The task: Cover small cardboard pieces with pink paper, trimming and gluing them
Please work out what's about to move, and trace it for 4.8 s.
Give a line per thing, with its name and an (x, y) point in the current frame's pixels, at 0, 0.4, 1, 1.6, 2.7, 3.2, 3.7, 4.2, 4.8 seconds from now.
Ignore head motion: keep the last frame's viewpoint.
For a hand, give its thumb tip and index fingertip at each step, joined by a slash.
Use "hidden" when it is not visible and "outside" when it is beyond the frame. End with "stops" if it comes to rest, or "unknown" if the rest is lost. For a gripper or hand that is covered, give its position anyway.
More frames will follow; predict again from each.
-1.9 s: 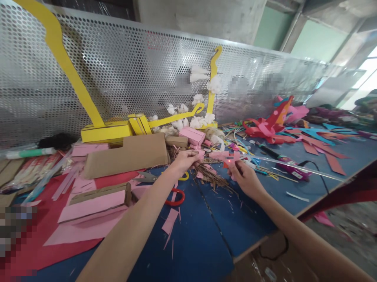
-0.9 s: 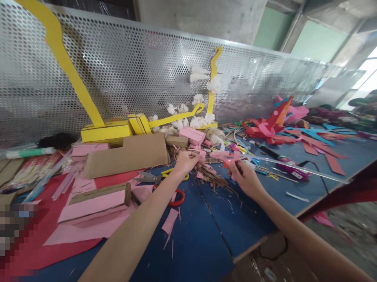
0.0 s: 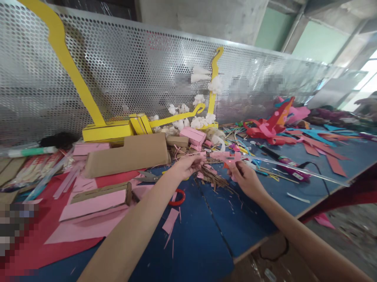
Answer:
pink hot glue gun: (232, 160) (232, 160) (227, 161) (243, 159) (240, 163) stops
small pink piece: (203, 155) (195, 155) (184, 154) hidden (89, 132) hidden hidden hidden hidden
cardboard box partly covered in pink paper: (97, 202) (97, 202) (97, 202) (97, 202) (97, 202) (97, 202) (102, 202) (84, 186) (45, 187)
right hand: (230, 164)/(230, 172) (230, 164)/(231, 172) (226, 165)/(232, 172) (240, 165)/(246, 171) (255, 180)/(260, 171) (155, 201)/(151, 199) (132, 209)/(115, 205) (147, 178)/(146, 181) (154, 193)/(151, 196)

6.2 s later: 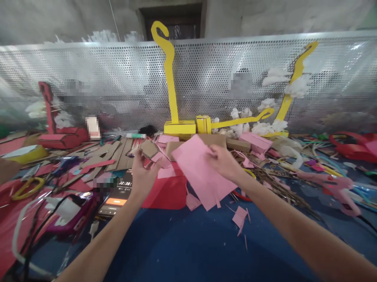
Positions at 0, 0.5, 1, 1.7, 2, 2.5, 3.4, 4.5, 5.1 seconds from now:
cardboard box partly covered in pink paper: (151, 152) (178, 163) (176, 167) (172, 168) (172, 169) (175, 168) hidden (171, 163) (175, 168)
pink paper sheet: (204, 171) (217, 188) (213, 194) (219, 181) (219, 182) (219, 183) (212, 203) (231, 171) (215, 198)
left hand: (163, 158)/(152, 147) (179, 175)/(175, 154) (181, 178)/(180, 159) (163, 155)/(170, 156) (170, 162)/(171, 158) (168, 163)/(172, 160) unknown
right hand: (205, 154)/(205, 157) (219, 168)/(213, 163) (215, 173)/(210, 171) (222, 165)/(221, 164) (222, 165)/(221, 164) (222, 164)/(220, 163) (213, 177)/(207, 174) (235, 157)/(234, 156) (216, 173)/(212, 173)

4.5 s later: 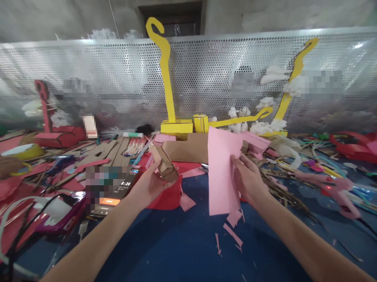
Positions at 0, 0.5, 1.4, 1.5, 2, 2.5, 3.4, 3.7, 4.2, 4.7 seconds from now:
cardboard box partly covered in pink paper: (163, 162) (167, 168) (165, 162) (162, 164) (152, 163) stops
pink paper sheet: (224, 172) (205, 199) (210, 177) (227, 161) (213, 176) (190, 186) (196, 212) (196, 213) (194, 212) (193, 210)
left hand: (163, 159)/(167, 162) (164, 159)/(169, 158) (171, 168)/(162, 155) (167, 167)/(157, 156) (183, 165)/(185, 157) (178, 164)/(178, 156) (182, 174)/(181, 178) (178, 175)/(179, 179) (175, 175)/(176, 178) (174, 173)/(175, 176)
right hand: (230, 156)/(229, 155) (210, 173)/(206, 173) (220, 162)/(219, 160) (240, 153)/(242, 152) (224, 158)/(223, 158) (217, 181)/(218, 181) (219, 179)/(218, 182) (218, 181)/(220, 185) (219, 188)/(221, 189) (224, 190)/(222, 191)

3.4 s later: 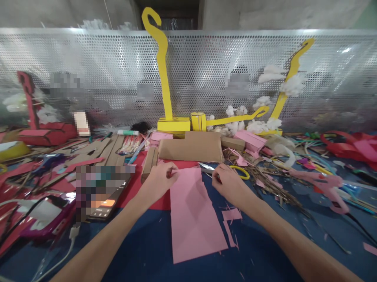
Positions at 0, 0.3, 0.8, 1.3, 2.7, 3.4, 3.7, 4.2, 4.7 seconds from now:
pink paper sheet: (194, 211) (193, 212) (191, 211) (191, 209) (196, 202) (189, 205) stops
slim craft knife: hidden (214, 189) (214, 189) (214, 189) (199, 169) (187, 173) (188, 176) stops
left hand: (179, 173)/(179, 177) (175, 174)/(176, 178) (172, 174)/(173, 177) (172, 172)/(172, 175) (177, 166)/(179, 170) stops
right hand: (217, 177)/(215, 181) (216, 179)/(218, 183) (216, 186)/(219, 187) (221, 189)/(220, 190) (205, 177)/(201, 181) (192, 181)/(185, 170) (194, 185)/(187, 173) (193, 187)/(186, 175) (195, 189)/(188, 180)

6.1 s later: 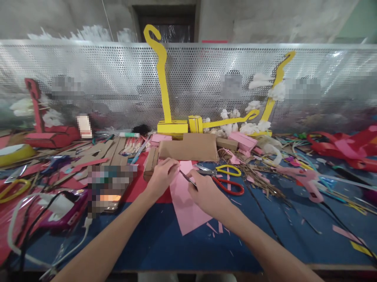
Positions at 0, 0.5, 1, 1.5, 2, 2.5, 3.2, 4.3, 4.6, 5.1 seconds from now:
pink paper sheet: (187, 197) (188, 196) (186, 196) (186, 199) (186, 199) (193, 195) (189, 201) (191, 195) (199, 185) (195, 188)
slim craft knife: (188, 179) (188, 179) (187, 181) (188, 185) (191, 188) (198, 183) (179, 192) (183, 187) (195, 175) (197, 172)
left hand: (176, 165)/(179, 169) (175, 163)/(178, 167) (175, 163)/(177, 166) (174, 162)/(177, 166) (175, 163)/(177, 167) (175, 163)/(177, 167) (179, 165)/(181, 169) (181, 164)/(182, 161) (185, 170)/(172, 182) (184, 176)/(173, 185)
right hand: (195, 186)/(188, 181) (194, 186)/(187, 183) (194, 189)/(187, 185) (196, 190)/(188, 188) (198, 193)/(189, 189) (208, 191)/(202, 187) (199, 196)/(182, 194) (198, 191)/(186, 189) (205, 182)/(195, 175) (202, 178)/(197, 172)

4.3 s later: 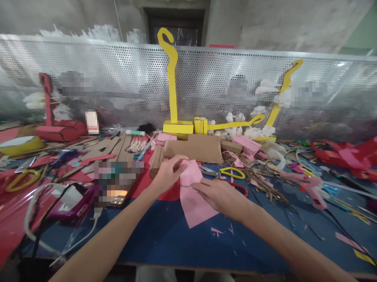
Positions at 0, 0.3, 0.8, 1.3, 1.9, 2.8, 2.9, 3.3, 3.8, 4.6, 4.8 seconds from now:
pink paper sheet: (196, 194) (204, 185) (200, 188) (193, 191) (186, 195) stops
slim craft knife: (188, 186) (200, 175) (203, 173) (210, 160) (198, 180) (193, 180) (192, 180) (194, 180) (195, 183) (201, 182) (199, 182)
left hand: (187, 164)/(189, 161) (190, 170)/(178, 181) (189, 176)/(179, 184) unknown
right hand: (204, 191)/(191, 188) (210, 183)/(200, 176) (207, 178)/(203, 173) (215, 171)/(213, 164) (204, 189)/(195, 180) (204, 195)/(196, 188) (204, 195)/(196, 190) (206, 193)/(197, 187) (207, 194)/(197, 188) (207, 190)/(199, 184) (207, 191)/(198, 185)

